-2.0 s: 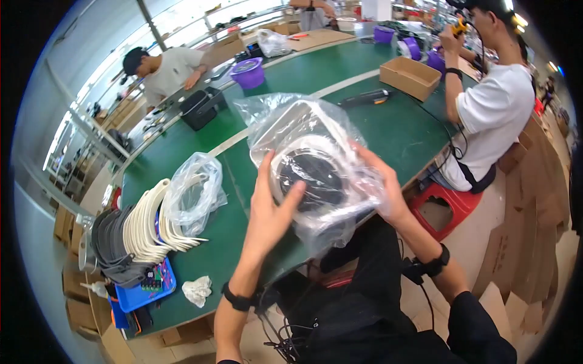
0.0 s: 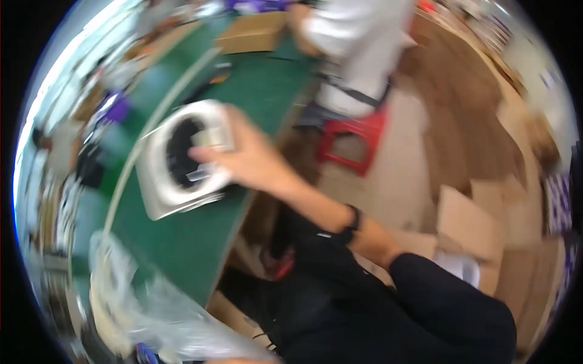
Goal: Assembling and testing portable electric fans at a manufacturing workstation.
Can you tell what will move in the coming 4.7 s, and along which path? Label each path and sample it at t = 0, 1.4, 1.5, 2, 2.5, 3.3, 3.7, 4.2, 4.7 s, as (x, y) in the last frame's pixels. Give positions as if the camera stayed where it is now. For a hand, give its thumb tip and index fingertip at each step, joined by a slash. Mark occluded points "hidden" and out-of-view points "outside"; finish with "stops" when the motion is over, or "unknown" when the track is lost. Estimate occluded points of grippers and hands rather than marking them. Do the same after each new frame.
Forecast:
white and silver portable fan: (187, 157) (180, 166) (180, 166) (187, 164) (170, 184) (163, 182) (150, 164) (149, 185) (140, 167)
clear plastic bag: (187, 323) (435, 298) (441, 289) hidden hidden hidden hidden hidden hidden
left hand: (223, 363)/(216, 345) (304, 281)/(313, 267) (273, 298)/(281, 284) (152, 161)/(144, 160) (156, 216)/(121, 196) (151, 200)/(136, 209) (114, 147)/(122, 162) (146, 187)/(134, 190) (127, 162)/(123, 178)
right hand: (199, 153)/(213, 122) (440, 271)/(448, 273) (452, 256)/(462, 257) (194, 129)/(201, 133) (201, 202)/(175, 131) (192, 202)/(131, 180) (173, 176)/(120, 150) (178, 192)/(122, 172) (171, 178)/(119, 153)

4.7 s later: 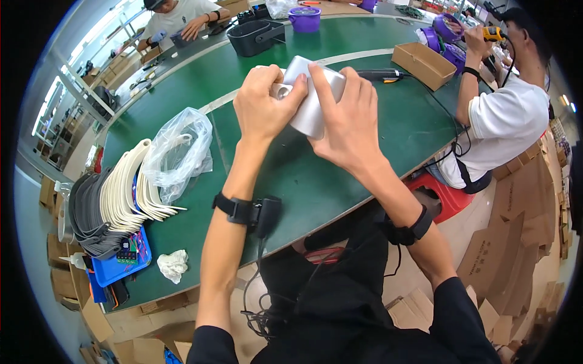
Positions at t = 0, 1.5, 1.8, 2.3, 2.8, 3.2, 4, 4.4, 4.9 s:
white and silver portable fan: (312, 96) (304, 132) (301, 144) (315, 124) (328, 132) (294, 134) (282, 149) (291, 170) (295, 164)
white fan carry strap: hidden (306, 112) (293, 137) (289, 105) (327, 137) (297, 130) hidden hidden hidden
left hand: (299, 80)/(279, 89) (276, 141)/(272, 117) (289, 176)/(269, 158) (279, 128)/(273, 110) (288, 112)/(309, 96) (289, 94)/(276, 86) (300, 186)/(276, 170) (293, 208)/(274, 194) (295, 204)/(271, 194)
right hand: (325, 126)/(311, 69) (299, 172)/(301, 124) (285, 116)/(286, 92) (278, 77)/(291, 73) (350, 130)/(352, 87) (291, 158)/(285, 153) (327, 197)/(306, 118) (265, 167)/(265, 162) (260, 134)/(266, 128)

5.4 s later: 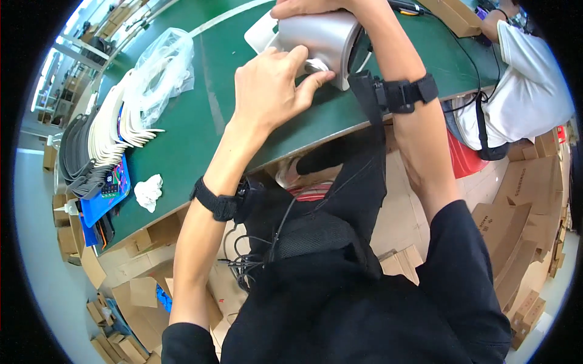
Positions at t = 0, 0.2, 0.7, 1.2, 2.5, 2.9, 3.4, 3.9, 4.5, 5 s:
white and silver portable fan: (314, 44) (316, 47) (311, 51) (331, 46) (319, 36) (325, 22) (314, 43) (309, 17) (318, 50) (332, 53)
white fan carry strap: hidden hidden (276, 54) (281, 43) (285, 29) outside (296, 20) (325, 27) (301, 31) (317, 35)
left hand: (329, 79)/(296, 74) (335, 79)/(300, 75) (320, 82)/(293, 69) (316, 93)/(292, 78) (275, 19)/(273, 14) (315, 11)/outside outside (284, 41)/(281, 31) (261, 39)/(276, 39) (277, 38)/(283, 51)
right hand: (281, 16)/(291, 18) (279, 15)/(290, 16) (271, 28)/(274, 22) (341, 86)/(296, 40) (319, 73)/(317, 10) (306, 62)/(327, 11) (301, 2)/(308, 1) outside/(339, 7) (313, 55)/(291, 6) (321, 54)/(335, 3)

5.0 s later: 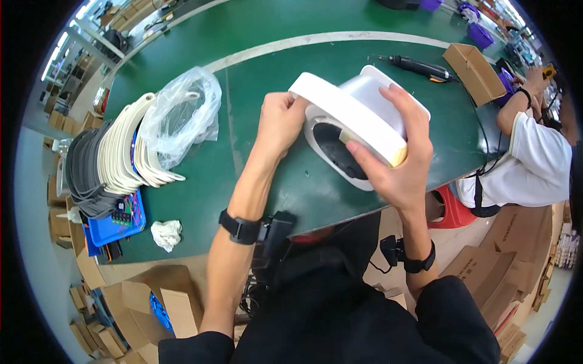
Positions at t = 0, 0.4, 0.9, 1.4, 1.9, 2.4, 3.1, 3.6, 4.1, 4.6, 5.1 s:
white and silver portable fan: (360, 127) (357, 123) (335, 119) (335, 119) (335, 119) (335, 119) (335, 119) (335, 119) (335, 119) (326, 120) (292, 173)
white fan carry strap: (351, 111) (344, 114) (366, 112) (356, 103) (387, 51) (290, 19) (346, 12) (126, 122) hidden hidden hidden
small round pivot cap: hidden hidden hidden hidden hidden hidden (383, 39) (383, 39) (379, 59) (366, 73) (366, 73)
left hand: (307, 96)/(310, 110) (284, 90)/(290, 82) (319, 74)/(332, 68) (332, 87)/(343, 80) (329, 52)/(329, 50) (251, 53)/(261, 49) (283, 8)/outside (127, 134)/(130, 140) (166, 120)/(160, 101) (313, 171)/(329, 99) (295, 224)/(314, 159)
right hand: (355, 146)/(382, 96) (363, 152)/(405, 89) (387, 145)/(405, 133) (383, 126)/(369, 140) (405, 93)/(396, 113) (340, 27)/(350, 28) (438, 43)/(421, 36) (217, 178)/(215, 169) (370, 74)/(374, 64) (376, 56)/(375, 52) (342, 86)/(342, 83)

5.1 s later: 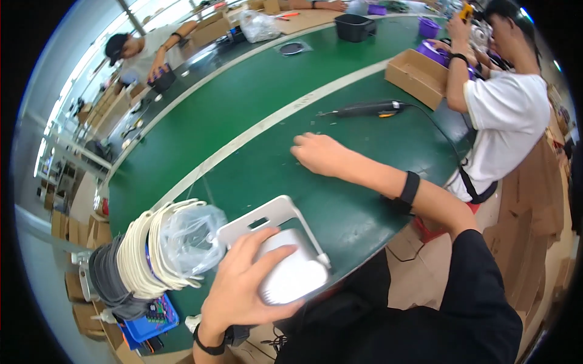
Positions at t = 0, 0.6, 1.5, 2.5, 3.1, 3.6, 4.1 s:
white and silver portable fan: (282, 259) (284, 256) (280, 178) (251, 89) stops
white and silver portable fan: hidden hidden hidden outside outside outside (476, 355)
left hand: (295, 298)/(291, 250) (189, 260)/(187, 253) (287, 210)/(266, 140) (297, 344)/(295, 332) (457, 348)/(461, 344) (467, 329)/(455, 331) (440, 295)/(445, 288)
right hand: (306, 159)/(306, 155) (254, 156)/(248, 153) (414, 246)/(404, 237) outside outside outside outside

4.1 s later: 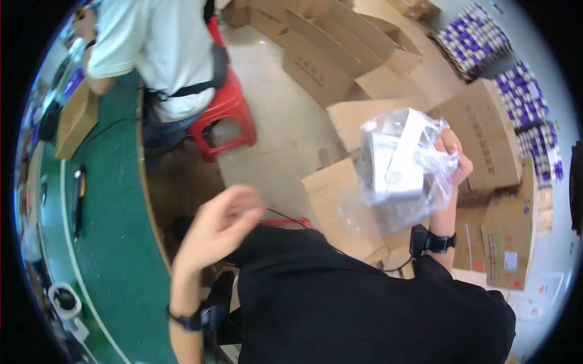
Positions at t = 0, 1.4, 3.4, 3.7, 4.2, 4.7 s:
white and silver portable fan: (398, 159) (118, 331) (94, 273) stops
clear plastic bag: (401, 173) (126, 325) outside hidden (163, 350) (205, 346)
left hand: (252, 218)/(252, 200) (133, 360)/(135, 360) unknown
right hand: (449, 147)/(446, 152) (115, 298)/(119, 293) outside unknown

